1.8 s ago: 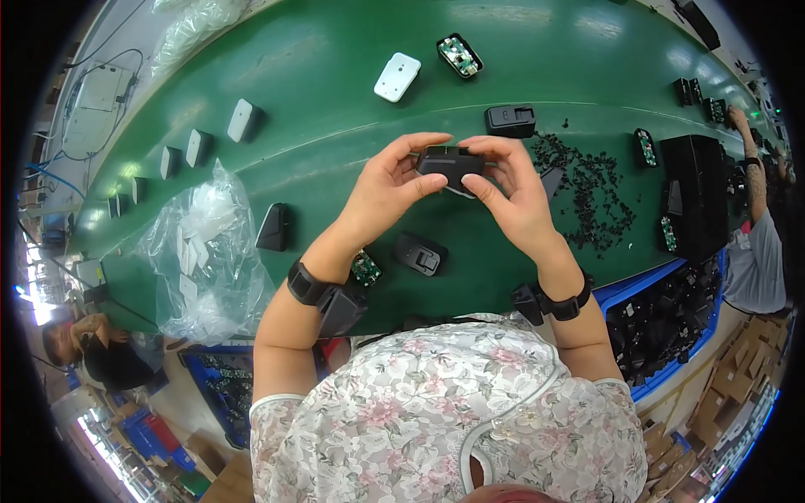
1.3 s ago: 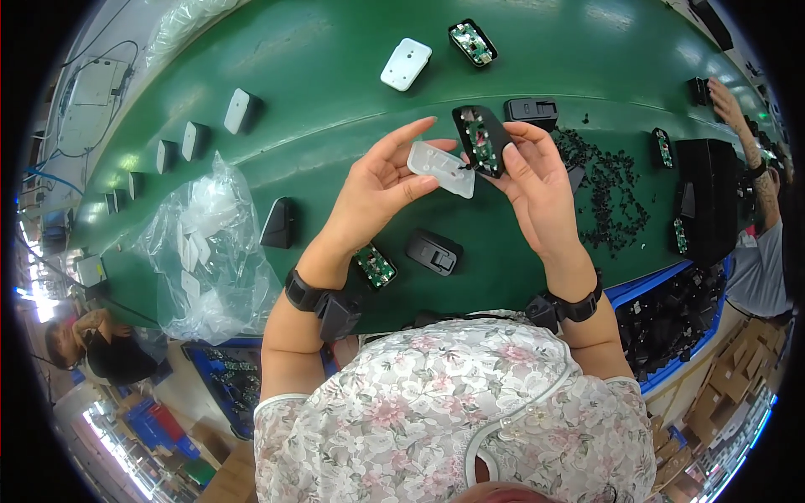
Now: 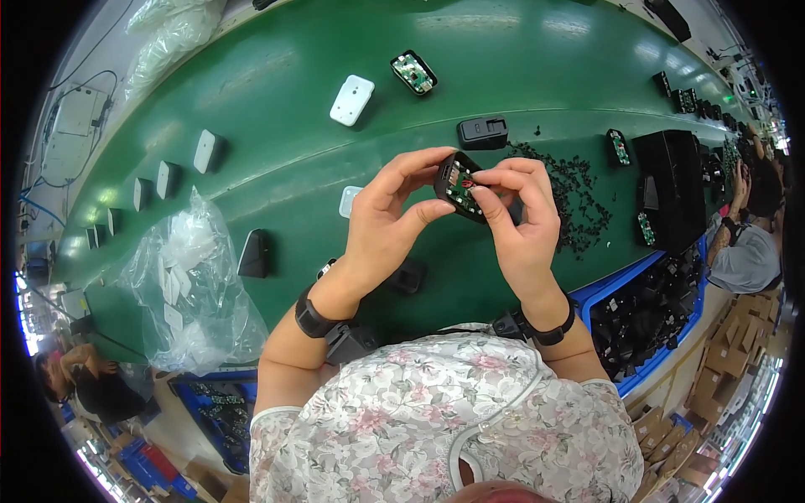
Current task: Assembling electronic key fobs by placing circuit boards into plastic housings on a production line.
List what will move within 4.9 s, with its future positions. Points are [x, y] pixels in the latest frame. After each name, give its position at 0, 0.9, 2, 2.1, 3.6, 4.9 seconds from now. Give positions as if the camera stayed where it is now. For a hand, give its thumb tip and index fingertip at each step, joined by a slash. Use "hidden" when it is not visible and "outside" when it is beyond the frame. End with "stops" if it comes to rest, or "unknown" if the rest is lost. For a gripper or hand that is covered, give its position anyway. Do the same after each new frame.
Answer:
black plastic housing with circuit board: [464, 187] [444, 188] [439, 197] [441, 200] [434, 210] [434, 210]
white plastic cover: [353, 201] [353, 201] [368, 213] [366, 215] [383, 219] [362, 185]
small black plastic pin: hidden hidden [405, 225] [405, 225] [397, 196] [358, 199]
left hand: [452, 205]/[446, 151] [434, 214]/[427, 161] [373, 232]/[372, 199] [369, 236]/[368, 203] [389, 206]/[378, 189] [359, 208]/[357, 198]
right hand: [477, 193]/[482, 177] [476, 187]/[477, 168] [450, 221]/[444, 198] [448, 223]/[443, 199] [406, 187]/[408, 170] [377, 194]/[386, 193]

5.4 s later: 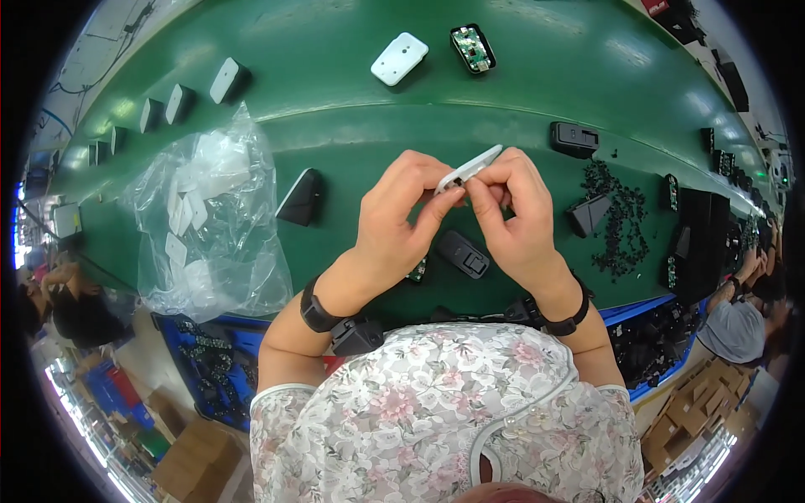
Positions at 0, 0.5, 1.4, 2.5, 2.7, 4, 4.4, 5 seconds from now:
white plastic cover: [469, 167] [469, 187] [415, 157] hidden hidden [326, 69] stops
black plastic housing with circuit board: [473, 49] [473, 49] [479, 51] [439, 162] [444, 161] [338, 81] stops
white plastic cover: hidden hidden hidden hidden hidden hidden [198, 208] [184, 192]
small black plastic pin: [457, 182] [440, 171] [417, 156] hidden hidden hidden hidden hidden
left hand: [455, 191]/[451, 182] [451, 198]/[449, 195] [422, 167]/[406, 141] [395, 180]/[428, 145] [421, 187]/[434, 143] [170, 87]/[172, 102] [205, 216]/[192, 207] [174, 206]/[177, 200]
right hand: [470, 181]/[480, 184] [468, 199]/[480, 179] [467, 57]/[474, 33] [461, 178]/[445, 146] [462, 168]/[447, 135] [607, 217]/[611, 213] [617, 210]/[618, 207] [628, 202]/[627, 200]

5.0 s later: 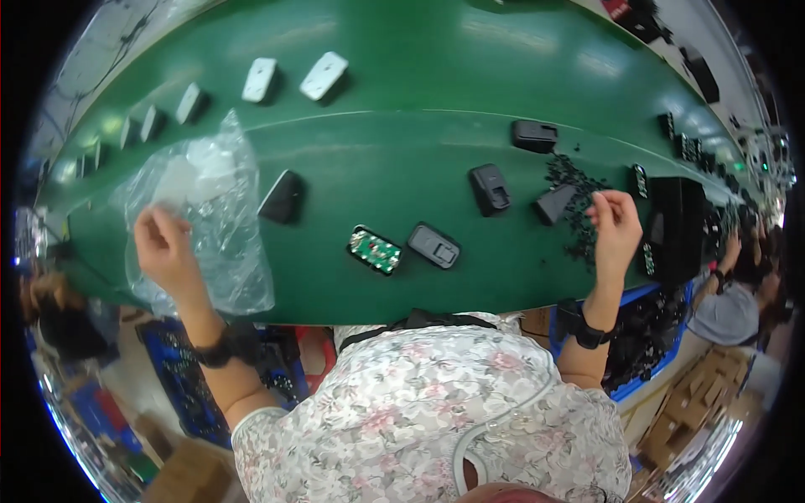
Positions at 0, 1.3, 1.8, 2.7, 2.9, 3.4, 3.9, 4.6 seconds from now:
white plastic cover: [171, 195] [474, 177] [455, 170] [455, 160] [451, 163] [458, 189] [459, 182] [418, 151]
small black plastic pin: hidden hidden [459, 183] [446, 173] [440, 175] [444, 193] [448, 185] [414, 147]
left hand: [161, 207]/[164, 203] [469, 198]/[481, 176] [437, 189]/[452, 173] [441, 183]/[442, 176] [440, 182]/[435, 181] [443, 197]/[438, 196] [441, 185]/[443, 185] [418, 145]/[409, 120]
right hand: [600, 195]/[599, 194] [492, 189]/[496, 170] [467, 189]/[469, 182] [460, 176]/[468, 175] [453, 181]/[464, 175] [459, 199]/[472, 182] [457, 192]/[476, 182] [554, 142]/[552, 118]

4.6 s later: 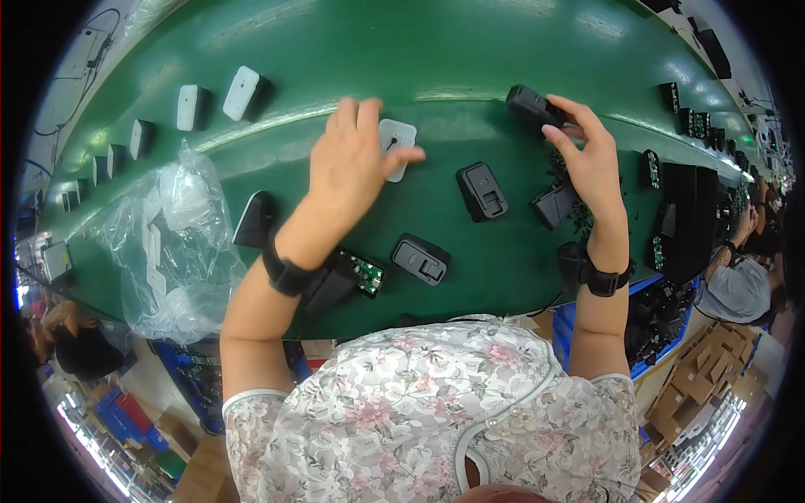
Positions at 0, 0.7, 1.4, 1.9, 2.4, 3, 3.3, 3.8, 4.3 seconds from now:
white plastic cover: [396, 147] [399, 148] [397, 109] [395, 82] [336, 42] [294, 59] stops
black plastic housing with circuit board: [535, 109] [433, 135] [411, 148] [386, 65] [345, 55] [307, 73] stops
left hand: [397, 139]/[384, 112] [367, 160]/[379, 114] [355, 175]/[400, 136] [388, 89]/[380, 72] [339, 44]/[324, 63] [161, 234]/[159, 228] [194, 212]/[182, 192] [194, 241]/[183, 233] [186, 235]/[177, 224]
right hand: [552, 127]/[550, 99] [458, 155]/[452, 114] [439, 163]/[416, 130] [502, 85]/[495, 58] [595, 198]/[604, 189] [624, 177]/[627, 187] [624, 169]/[624, 166] [570, 151]/[567, 150] [521, 163]/[521, 160]

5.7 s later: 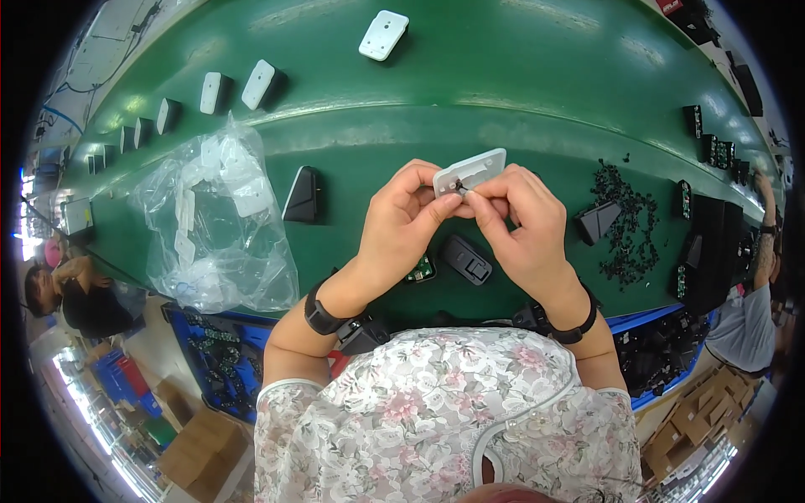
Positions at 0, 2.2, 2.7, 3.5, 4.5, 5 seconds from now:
white plastic cover: [469, 172] [416, 203] [361, 255] [334, 204] [388, 185] [432, 185]
black plastic housing with circuit board: [303, 195] [303, 195] [336, 167] [412, 175] [484, 123] [467, 128]
white plastic cover: [291, 192] [291, 192] [316, 177] hidden [396, 175] [396, 175]
small black plastic pin: [460, 186] [419, 204] [363, 255] [337, 207] [393, 187] [437, 188]
left hand: [454, 195]/[458, 180] [400, 202]/[401, 206] [338, 265]/[339, 266] [311, 214]/[317, 216] [364, 192]/[365, 195] [403, 190]/[409, 191]
right hand: [477, 196]/[486, 193] [421, 177]/[399, 155] [364, 190]/[323, 173] [442, 190]/[407, 152] [490, 134]/[493, 104] [439, 196]/[439, 153]

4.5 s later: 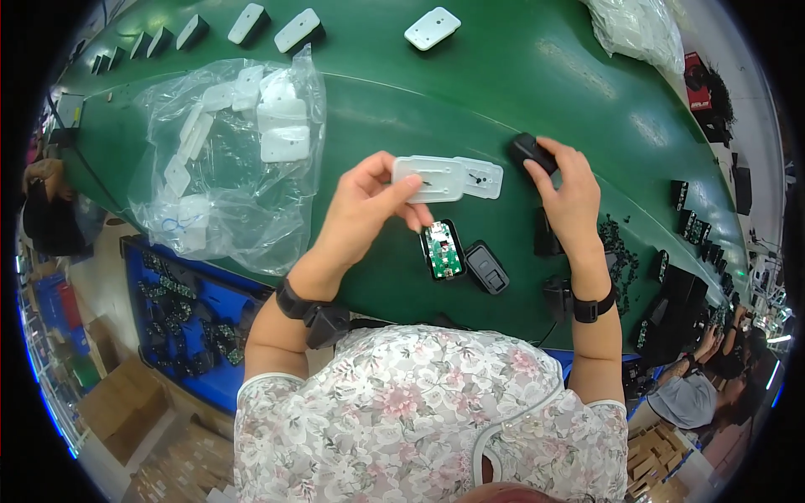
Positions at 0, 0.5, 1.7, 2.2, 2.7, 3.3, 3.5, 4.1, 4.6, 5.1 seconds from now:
white plastic cover: [428, 179] [474, 191] stops
black plastic housing with circuit board: [531, 153] [536, 154] [573, 143] [583, 144] [549, 161] [553, 185] [560, 194] [604, 154] [536, 155] [535, 157]
white plastic cover: [479, 179] [479, 179] [504, 119] [528, 147] [563, 152] [563, 152] [563, 152] [526, 150] hidden hidden
small black plastic pin: [425, 182] [473, 196] [472, 182] stops
left hand: [414, 177]/[412, 180] [464, 187]/[464, 190] [516, 100]/[524, 94] [525, 154]/[529, 121] [529, 172]/[530, 133] [522, 216]/[536, 145] [534, 182]/[536, 153] [504, 167]/[523, 132] [469, 142]/[527, 139] [488, 159]/[531, 145]
right hand: [531, 164]/[540, 140] [491, 202]/[505, 166] [589, 154]/[574, 137] [598, 160]/[589, 141] [568, 175]/[582, 160] [542, 189]/[562, 176] [577, 199]/[548, 148] [606, 164]/[604, 140] [538, 176]/[544, 148] [541, 174]/[542, 145]

